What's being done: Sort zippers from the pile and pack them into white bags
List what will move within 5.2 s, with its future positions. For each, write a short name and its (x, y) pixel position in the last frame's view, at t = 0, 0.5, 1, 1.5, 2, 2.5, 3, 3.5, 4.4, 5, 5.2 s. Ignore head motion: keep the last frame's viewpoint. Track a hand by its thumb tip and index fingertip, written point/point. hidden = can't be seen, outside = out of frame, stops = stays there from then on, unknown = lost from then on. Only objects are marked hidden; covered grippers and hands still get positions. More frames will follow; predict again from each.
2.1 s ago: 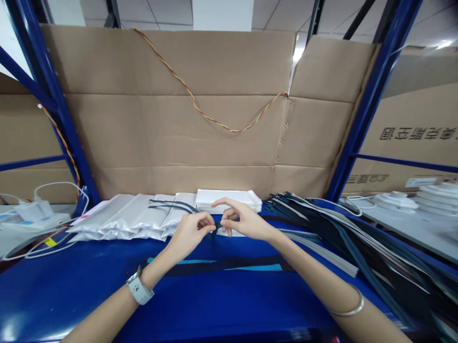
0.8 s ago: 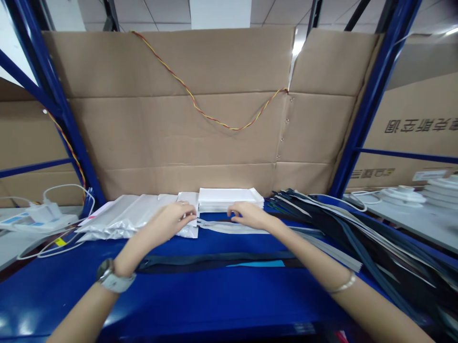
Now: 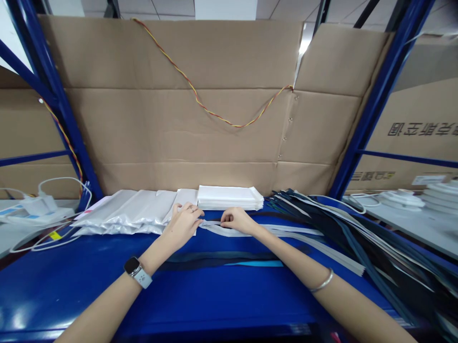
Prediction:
light gray zipper: (263, 227) (268, 226) (264, 223) (258, 225) (192, 196) (201, 209) (189, 214) (220, 209) (219, 255) stops
left hand: (201, 219)/(205, 219) (201, 216)/(206, 207) (200, 207)/(200, 216) (207, 214)/(207, 221) (129, 184)/(127, 188) (191, 203)/(188, 204) (214, 225)/(213, 230) (171, 212)/(176, 213) (163, 228)/(156, 233) (203, 208)/(207, 230) (198, 205)/(200, 221)
right hand: (222, 225)/(222, 225) (225, 210)/(227, 213) (221, 216)/(221, 214) (209, 224)/(208, 228) (251, 208)/(250, 210) (232, 218)/(231, 222) (223, 227)/(220, 218) (269, 204)/(271, 200) (272, 229)/(270, 224) (227, 216)/(222, 219) (224, 224)/(221, 229)

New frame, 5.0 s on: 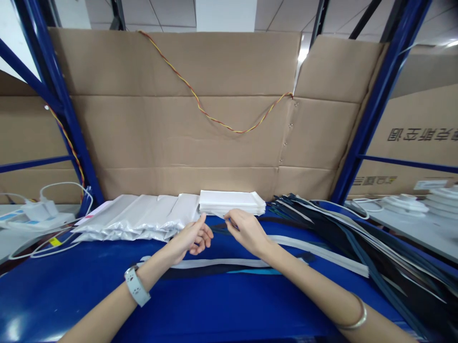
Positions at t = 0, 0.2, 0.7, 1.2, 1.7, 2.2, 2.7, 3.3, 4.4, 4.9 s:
off-white zipper: (293, 243) (288, 244) (277, 249) (276, 245) (188, 204) (193, 222) (182, 214) (202, 226) (223, 261) (223, 261)
left hand: (206, 214)/(210, 236) (201, 211)/(203, 227) (214, 220)/(207, 234) (215, 225)/(209, 239) (145, 185)/(144, 197) (156, 194)/(146, 193) (220, 234)/(219, 236) (191, 225)/(198, 227) (203, 217)/(200, 221) (210, 222)/(210, 233)
right hand: (230, 222)/(225, 225) (228, 230)/(224, 235) (214, 235)/(214, 244) (218, 232)/(219, 242) (235, 225)/(237, 230) (239, 234)/(241, 236) (229, 239)/(230, 231) (246, 231)/(244, 226) (227, 233)/(227, 234) (233, 220)/(235, 226)

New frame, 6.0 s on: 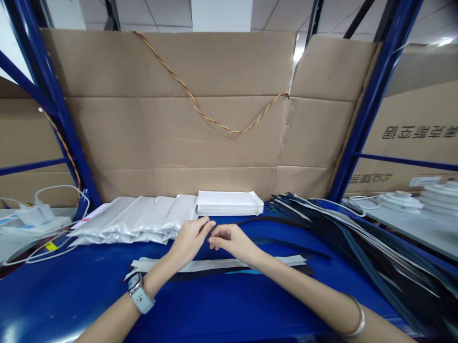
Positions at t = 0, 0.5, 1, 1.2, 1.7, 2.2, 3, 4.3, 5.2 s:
dark teal zipper: (272, 242) (225, 222) (180, 224) (177, 235) (174, 226) (225, 222) (219, 257) stops
dark brown zipper: (258, 219) (258, 219) (258, 219) (258, 219) (258, 219) (258, 219) (255, 219) (195, 202) (184, 209)
left hand: (212, 222)/(205, 235) (173, 196)/(166, 209) (131, 187)/(117, 184) (183, 203)/(178, 208) (218, 238)/(216, 243) (147, 228)/(143, 236) (197, 220)/(196, 223) (136, 191)/(134, 196) (218, 233)/(215, 240)
right hand: (210, 240)/(210, 244) (234, 227)/(235, 229) (245, 229)/(247, 232) (236, 231)/(234, 234) (228, 237)/(224, 231) (297, 214)/(293, 210) (210, 228)/(207, 227) (255, 214)/(256, 215) (225, 239)/(225, 228)

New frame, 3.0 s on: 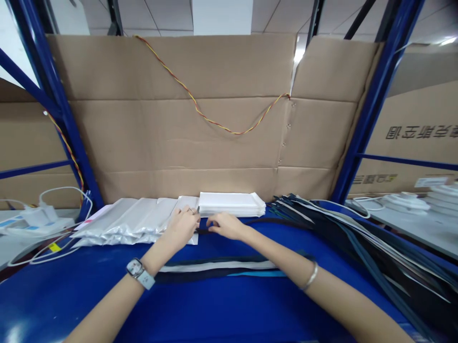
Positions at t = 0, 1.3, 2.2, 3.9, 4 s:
dark brown zipper: (258, 220) (197, 203) (186, 210) (222, 260) (222, 260)
left hand: (199, 221)/(198, 225) (139, 192)/(137, 197) (220, 234)/(217, 241) (151, 268)/(160, 247) (158, 282)/(174, 246)
right hand: (212, 229)/(209, 228) (257, 215)/(259, 216) (227, 240)/(227, 230) (290, 255)/(277, 238) (272, 278)/(254, 242)

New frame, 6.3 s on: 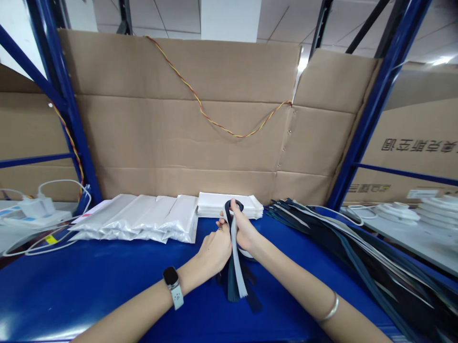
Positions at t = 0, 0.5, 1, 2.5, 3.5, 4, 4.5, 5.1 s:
bundle of assorted zippers: (236, 243) (252, 248) (247, 220) (263, 205) (241, 264) (236, 260) (242, 260) (240, 259)
white bubble mailer bag: (229, 200) (229, 200) (232, 200) (223, 199) (187, 268) (190, 267) (192, 265) (194, 264)
left hand: (229, 238)/(229, 228) (240, 213)/(245, 204) (231, 203)/(231, 207) (232, 192)/(232, 195) (208, 272)/(212, 250) (211, 268)/(214, 251) (203, 278)/(206, 249) (199, 276)/(204, 248)
right hand: (228, 202)/(228, 213) (227, 226)/(231, 223) (237, 220)/(232, 207) (273, 209)/(264, 205) (252, 280)/(241, 248) (240, 263)/(232, 266) (254, 269)/(242, 254) (243, 268)/(236, 257)

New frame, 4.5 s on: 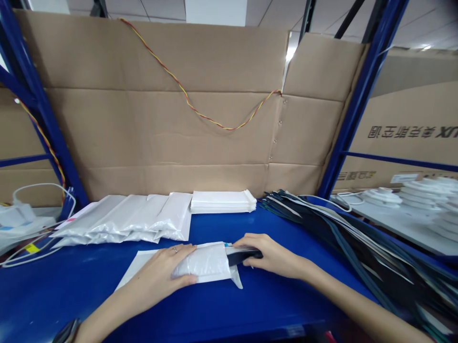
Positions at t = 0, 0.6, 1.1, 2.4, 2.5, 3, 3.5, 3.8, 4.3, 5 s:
bundle of assorted zippers: (235, 256) (232, 255) (224, 253) (232, 259) (232, 258) (224, 250) hidden hidden hidden hidden
white bubble mailer bag: (182, 266) (184, 265) (181, 264) (185, 265) (185, 264) (181, 266) (180, 268) (181, 271) (190, 270) (217, 277)
left hand: (195, 278)/(198, 247) (190, 276)/(196, 247) (191, 274)/(197, 250) (190, 277)/(199, 249) (190, 277)/(198, 249) (194, 275)/(200, 249) (202, 253)/(203, 228) (205, 247)/(206, 226) (211, 219)/(212, 215) (202, 218)/(203, 213)
right hand: (246, 265)/(234, 250) (235, 265)/(228, 254) (227, 264)/(219, 259) (243, 285)/(239, 264) (240, 255)/(236, 255) (232, 265)/(238, 275) (222, 241)/(227, 250) (216, 222)/(218, 222) (214, 214)/(213, 212) (214, 217)/(209, 212)

